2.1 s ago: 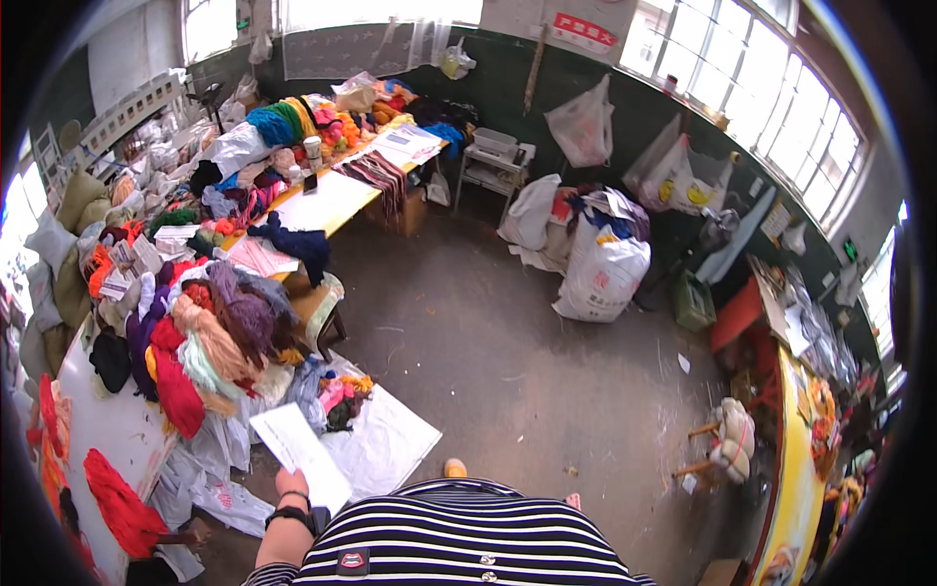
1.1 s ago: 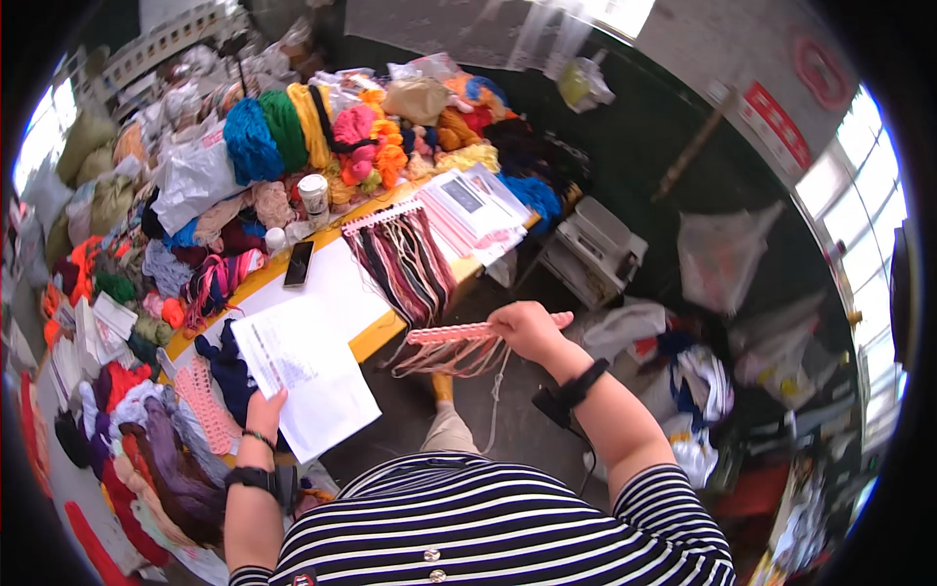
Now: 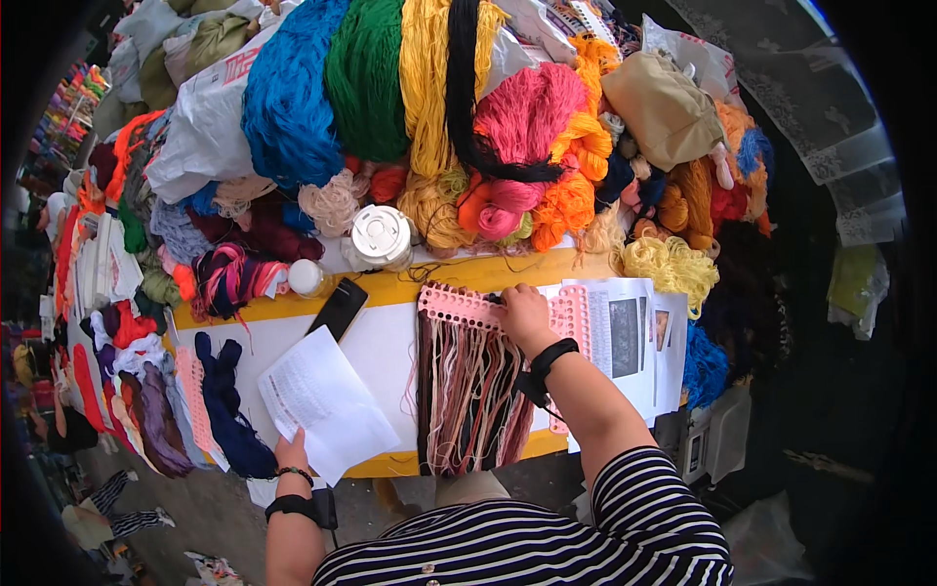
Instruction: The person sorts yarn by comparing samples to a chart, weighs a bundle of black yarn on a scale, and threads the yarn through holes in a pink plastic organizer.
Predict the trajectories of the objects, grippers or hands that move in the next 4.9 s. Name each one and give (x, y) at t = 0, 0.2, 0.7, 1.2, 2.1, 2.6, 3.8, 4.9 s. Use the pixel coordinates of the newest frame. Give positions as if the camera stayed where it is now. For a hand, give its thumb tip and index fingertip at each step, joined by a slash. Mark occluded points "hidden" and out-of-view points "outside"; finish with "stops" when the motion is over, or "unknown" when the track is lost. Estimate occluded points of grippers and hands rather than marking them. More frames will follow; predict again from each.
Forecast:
printed chart with reddish picture: (328, 406) (304, 404) (295, 426) (295, 426) (361, 404) (400, 389) (393, 428) (212, 367)
pink organizer with pale pink threads: (476, 309) (458, 326) (330, 513) (314, 566) (311, 535) (324, 524) (331, 516) (198, 438)
pink organizer with dark multicolored threads: (476, 300) (458, 319) (338, 492) (322, 555) (310, 531) (322, 520) (329, 513) (212, 428)
left hand: (299, 428)/(296, 424) (285, 429)/(273, 424) (302, 517)/(310, 478) (296, 569)/(285, 548) (294, 564)/(288, 558) (300, 553)/(292, 547) (306, 547)/(301, 540) (215, 487)/(212, 485)
right hand: (499, 308)/(507, 300) (490, 331)/(499, 323) (386, 527)/(386, 508) (320, 564)/(311, 545) (406, 400)/(403, 385) (450, 377)/(451, 366) (406, 453)/(394, 435) (254, 445)/(242, 396)

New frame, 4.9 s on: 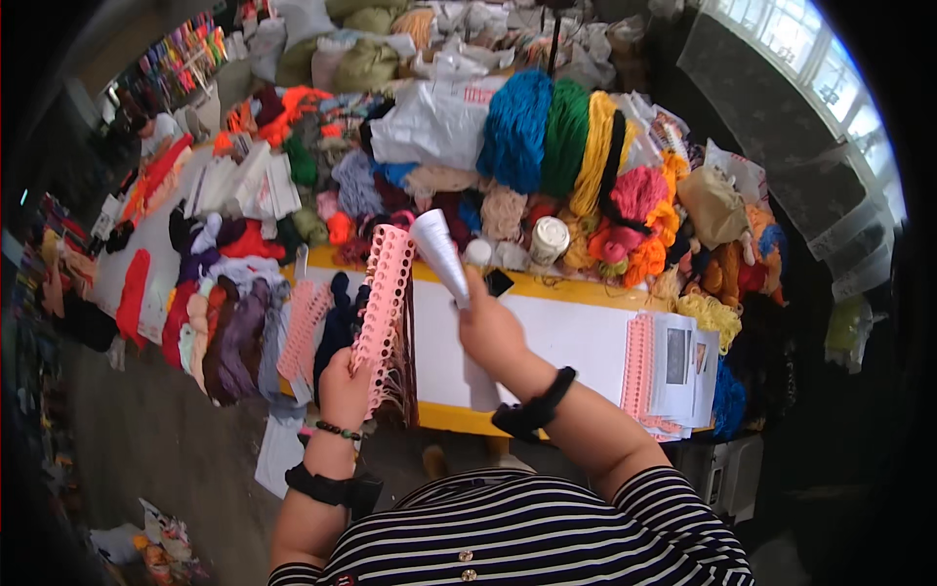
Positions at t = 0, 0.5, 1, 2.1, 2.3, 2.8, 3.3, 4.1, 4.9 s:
printed chart with reddish picture: (441, 256) (410, 280) (400, 314) (249, 200) (211, 194) (299, 310) (358, 312) (459, 349) hidden
pink organizer with pale pink threads: (382, 311) (391, 402) hidden hidden hidden hidden (351, 339) (468, 316) (400, 271)
pink organizer with dark multicolored threads: (389, 314) (396, 408) hidden (374, 494) (323, 472) (304, 402) (337, 363) (467, 321) (392, 271)
left hand: (367, 363)/(358, 363) (373, 345)/(384, 334) (361, 361)/(359, 347) (144, 269)/(190, 205) (106, 280)/(142, 215) (236, 353)/(243, 336) (292, 376)/(299, 365) (454, 378)/(451, 361) (379, 279)/(389, 282)
right hand: (463, 314)/(472, 277) (388, 323)/(422, 268) (426, 316)/(452, 250) (346, 430)/(316, 415) (415, 443)/(342, 449) (465, 400)/(453, 378) (427, 432)/(420, 413) (478, 336)/(467, 324) (553, 377)/(555, 377)

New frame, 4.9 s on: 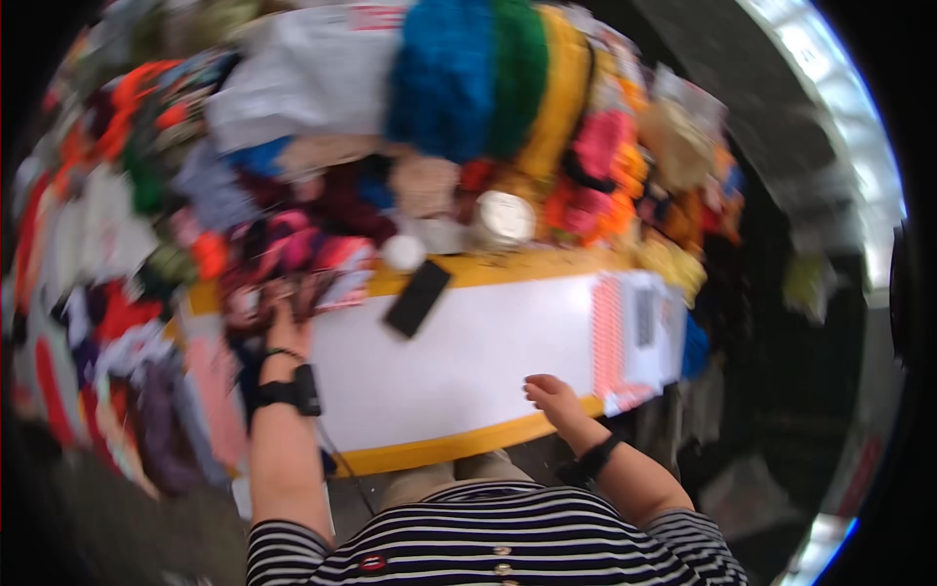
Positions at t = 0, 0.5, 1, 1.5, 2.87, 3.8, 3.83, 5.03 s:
printed chart with dark gray picture: (650, 336) (650, 336) (644, 325) (610, 332) (493, 394) (461, 402) stops
empty pink plastic organizer: (618, 341) (618, 341) (614, 332) (555, 349) (571, 351) (599, 369) (599, 368) (557, 389)
empty pink plastic organizer: hidden hidden (578, 332) (522, 351) (544, 353) (566, 355) (567, 356) (560, 348)
left hand: (275, 299)/(288, 295) (258, 336)/(256, 336) (447, 393)/(443, 389) (535, 386)/(513, 360) (444, 407)/(434, 397) (421, 413)/(412, 404) (421, 413)/(412, 404) (430, 412)/(419, 404)
right hand: (526, 388)/(524, 381) (588, 409)/(594, 407) (592, 370)/(606, 359) (609, 352)/(625, 336) (550, 373)/(557, 359) (602, 379)/(581, 346) (600, 378)/(579, 347) (551, 390)/(547, 386)

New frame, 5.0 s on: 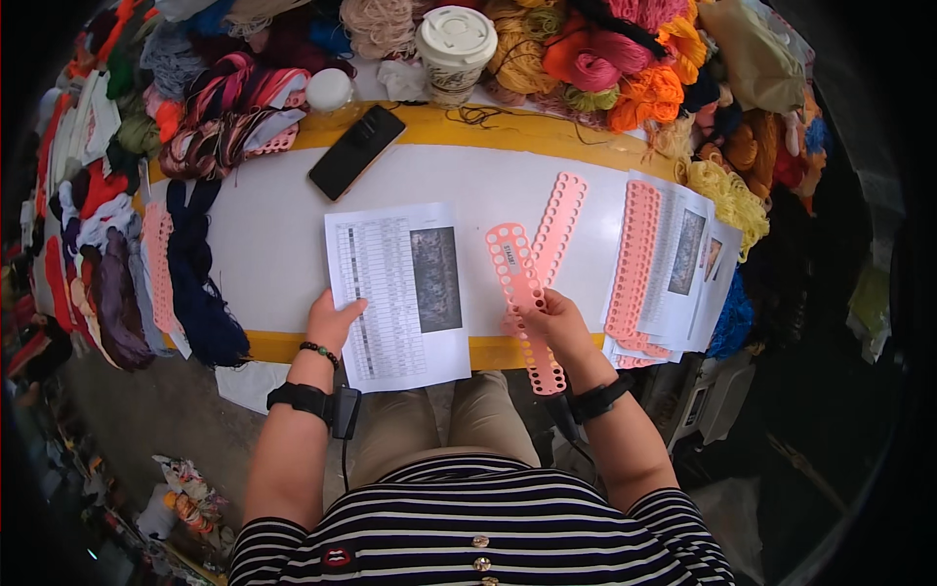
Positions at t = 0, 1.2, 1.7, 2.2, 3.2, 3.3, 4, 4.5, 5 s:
empty pink plastic organizer: (526, 308) (440, 336) (423, 326) stops
black yarn skein: (622, 26) (622, 26) (622, 26) (622, 26) (622, 26) (622, 26) outside (659, 545) (518, 542)
left hand: (362, 301)/(357, 289) (294, 321)/(295, 309) (260, 321)/(263, 310) (169, 298)/(173, 291) (176, 322)/(183, 311) (183, 325)/(191, 313) (205, 441)/(208, 431) (516, 429)/(561, 376) (512, 535)/(512, 520)
right hand: (521, 308)/(518, 302) (440, 352)/(414, 328) (425, 341)/(401, 316) (469, 321)/(465, 287) (614, 277)/(624, 260) (625, 214)/(635, 193) unknown

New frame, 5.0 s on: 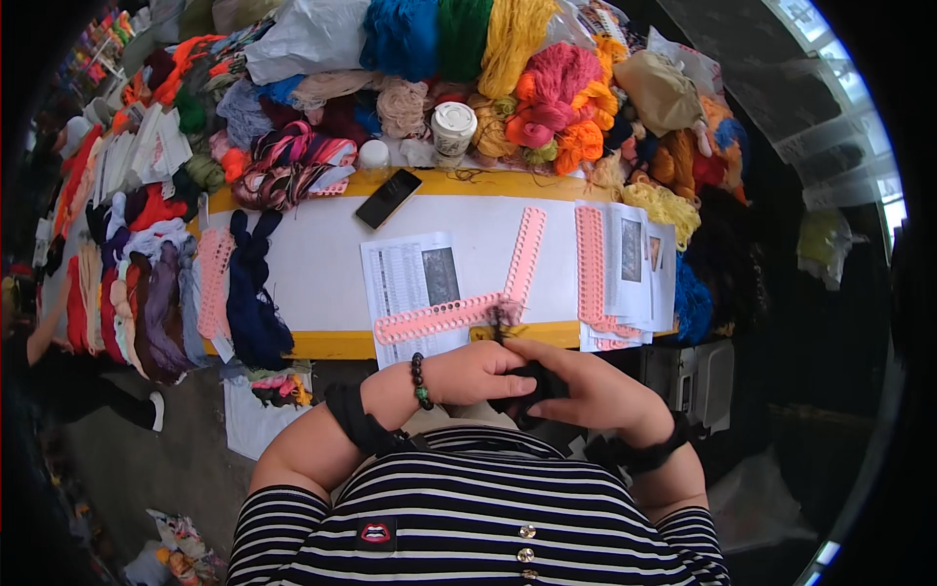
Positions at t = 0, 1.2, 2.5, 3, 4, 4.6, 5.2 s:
black yarn skein: (534, 384) (702, 452) (702, 510) (713, 499) (715, 510) (740, 517) (755, 500)
left hand: (529, 387)/(527, 393) (695, 466)/(697, 448) (695, 501)/(696, 487) (702, 475)/(709, 455) (730, 502)/(732, 492) (746, 510)/(739, 508) (753, 496)/(743, 499)
right hand: (539, 406)/(525, 338) (672, 494)/(681, 463) (719, 520)/(701, 520) (724, 523)/(706, 523) (699, 524)/(701, 504) (740, 530)/(737, 519) (756, 511)/(754, 509)

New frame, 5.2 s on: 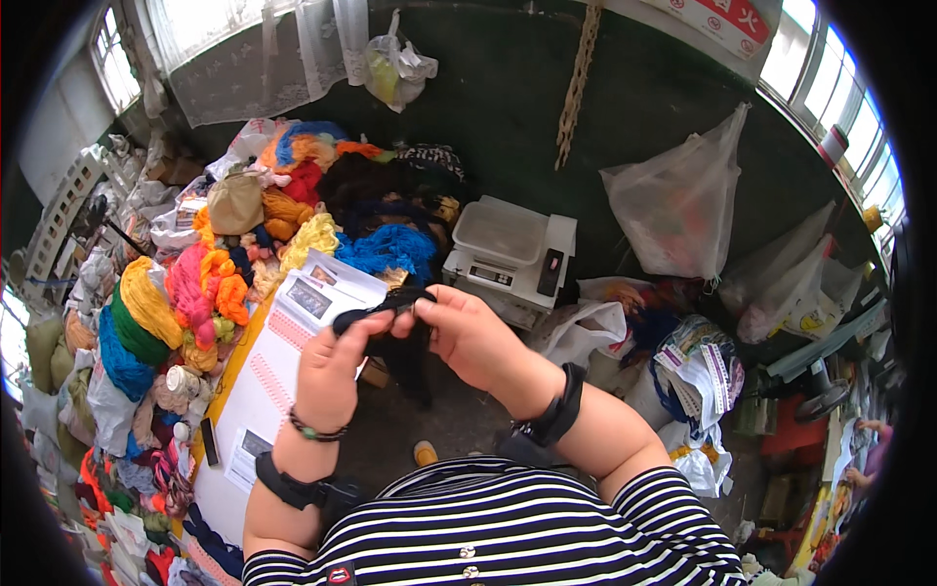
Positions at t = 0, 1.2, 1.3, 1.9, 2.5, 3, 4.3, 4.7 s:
black yarn skein: (392, 312) (246, 460) (245, 457) (220, 461) (245, 454) (279, 452) (301, 322) (307, 248)
small bundle of black yarn: hidden (659, 257) (652, 252) (568, 190) (510, 161) (493, 226) (485, 217) (485, 217)
left hand: (359, 326)/(375, 335) (153, 459)/(155, 451) (153, 459)/(155, 451) (162, 448)/(163, 444) (170, 470)/(172, 463) (172, 436)/(177, 430) (285, 323)/(291, 317) (325, 250)/(316, 232)
right hand: (421, 306)/(412, 313) (675, 220)/(676, 234) (664, 220)/(665, 235) (608, 97)/(608, 114) (518, 115)/(518, 129) (493, 258)/(496, 253) (418, 250)/(415, 254) (319, 244)/(317, 255)

